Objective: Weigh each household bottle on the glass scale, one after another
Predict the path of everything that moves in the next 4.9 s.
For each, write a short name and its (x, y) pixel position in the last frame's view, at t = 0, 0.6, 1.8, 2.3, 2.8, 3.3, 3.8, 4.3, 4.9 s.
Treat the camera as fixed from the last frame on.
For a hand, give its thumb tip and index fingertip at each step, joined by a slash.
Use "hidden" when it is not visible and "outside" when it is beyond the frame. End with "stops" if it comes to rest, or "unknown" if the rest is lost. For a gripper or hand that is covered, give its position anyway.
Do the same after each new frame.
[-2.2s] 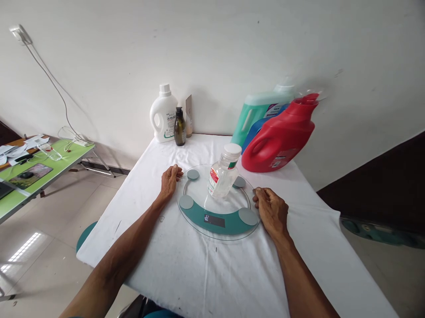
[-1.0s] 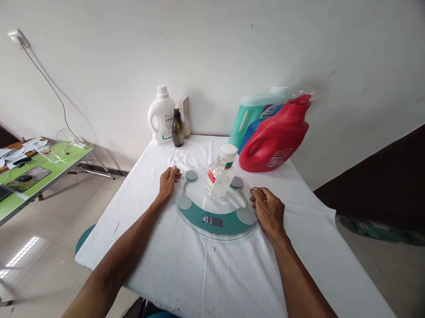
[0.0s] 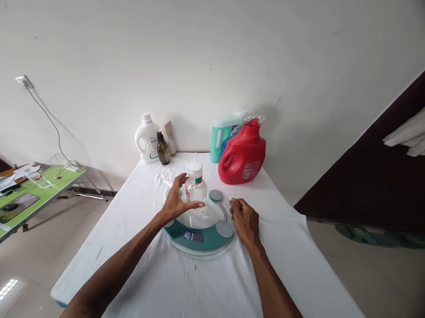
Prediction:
clear bottle with red and green label: (196, 188) (194, 178) (210, 141) (203, 142) stops
dark olive pump bottle: (163, 150) (163, 150) (163, 150) (164, 149) (164, 152) (188, 172) (196, 182) stops
left hand: (205, 205)/(188, 174) (205, 187)/(193, 180) (213, 151)/(205, 148) (171, 155)/(160, 150) (172, 155)/(163, 153) (195, 180)/(186, 171) (204, 195)/(192, 186) (190, 195)/(183, 181) (158, 184)/(163, 192)

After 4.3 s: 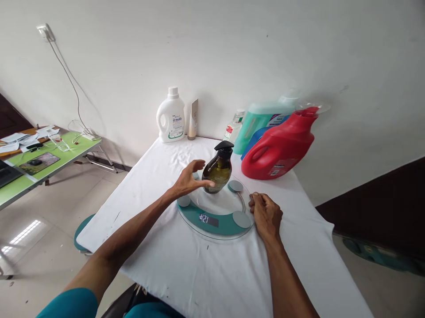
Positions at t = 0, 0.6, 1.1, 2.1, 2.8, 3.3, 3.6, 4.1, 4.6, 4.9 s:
left hand: (214, 180)/(206, 165) (177, 164)/(180, 172) (177, 163)/(180, 173) (179, 165)/(181, 174) (180, 166)/(182, 175) (180, 166)/(182, 174) (181, 166)/(182, 175) (181, 167)/(182, 175) (180, 165)/(181, 174) (181, 162)/(176, 156)

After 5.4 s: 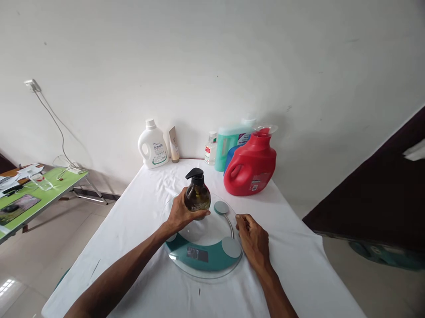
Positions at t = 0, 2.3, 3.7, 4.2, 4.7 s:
dark olive pump bottle: (197, 195) (213, 158) stops
beige squeeze tube: (174, 145) (176, 148) (200, 190) stops
left hand: (210, 213)/(195, 193) (182, 151)/(179, 151) (155, 196)/(163, 196) (154, 197)/(164, 201) (159, 196)/(167, 203)

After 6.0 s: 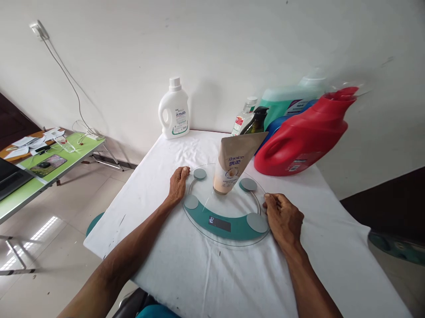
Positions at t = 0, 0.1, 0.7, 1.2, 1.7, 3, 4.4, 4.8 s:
beige squeeze tube: (233, 163) (233, 163) (233, 163) (233, 163) (233, 163) (250, 128) (249, 138) (249, 138)
left hand: (185, 166)/(190, 172) (185, 166)/(190, 172) (185, 166)/(191, 173) (186, 166)/(191, 173) (195, 169)/(190, 161) (266, 145)/(252, 143) (171, 105)/(165, 112) (177, 107)/(171, 111)

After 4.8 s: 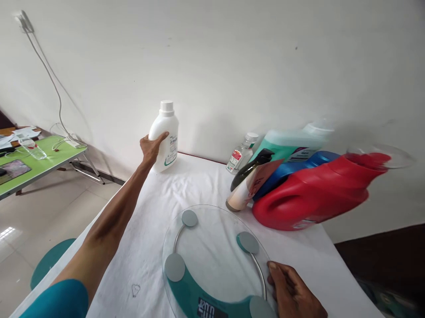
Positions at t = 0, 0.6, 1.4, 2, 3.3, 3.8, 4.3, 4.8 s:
white detergent jug: (163, 139) (168, 176) (247, 240) (241, 238) stops
left hand: (168, 133)/(162, 135) (156, 174)/(135, 183) (234, 245)/(206, 227) (155, 196)/(162, 210) (170, 206)/(167, 218) stops

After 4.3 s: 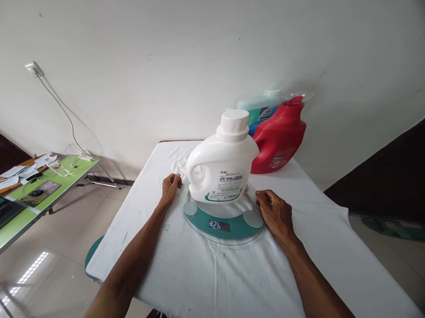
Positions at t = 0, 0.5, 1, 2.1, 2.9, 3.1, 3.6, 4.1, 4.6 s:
white detergent jug: (222, 162) (222, 162) (222, 162) (189, 116) (208, 119) (212, 117) (215, 117) (251, 103) (251, 103)
left hand: (180, 173)/(180, 183) (181, 173)/(180, 183) (179, 167)/(183, 171) (182, 113)/(176, 125) (206, 114)/(202, 124) (212, 115)/(207, 125) (212, 122)/(206, 129) (251, 147)/(243, 151) (244, 150)/(233, 148)

